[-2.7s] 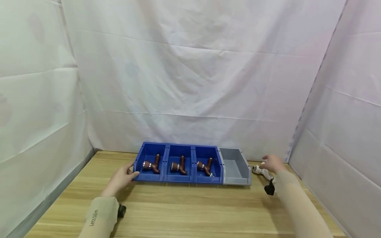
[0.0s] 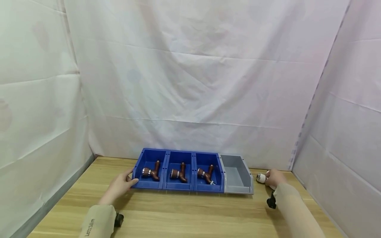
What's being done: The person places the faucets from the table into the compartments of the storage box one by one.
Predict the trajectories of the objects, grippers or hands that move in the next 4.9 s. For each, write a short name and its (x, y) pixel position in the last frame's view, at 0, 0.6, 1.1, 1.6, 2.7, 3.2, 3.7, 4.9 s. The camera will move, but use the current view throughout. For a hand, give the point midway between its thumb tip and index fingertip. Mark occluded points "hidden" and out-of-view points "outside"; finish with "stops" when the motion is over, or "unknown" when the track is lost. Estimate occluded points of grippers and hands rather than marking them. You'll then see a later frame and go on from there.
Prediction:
white faucet: (266, 179) (268, 177) (267, 176) (267, 174) (267, 171) (266, 170) stops
right hand: (268, 184) (269, 181) (270, 181) (268, 178) (267, 176) (267, 175) stops

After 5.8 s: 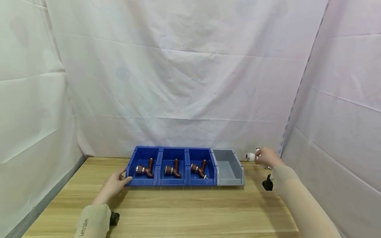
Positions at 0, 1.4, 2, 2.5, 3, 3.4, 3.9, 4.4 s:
white faucet: (257, 158) (253, 157) (252, 156) (250, 156) (249, 156) (247, 156) (246, 155) hidden
right hand: (256, 162) (253, 161) (252, 159) (250, 160) (249, 160) stops

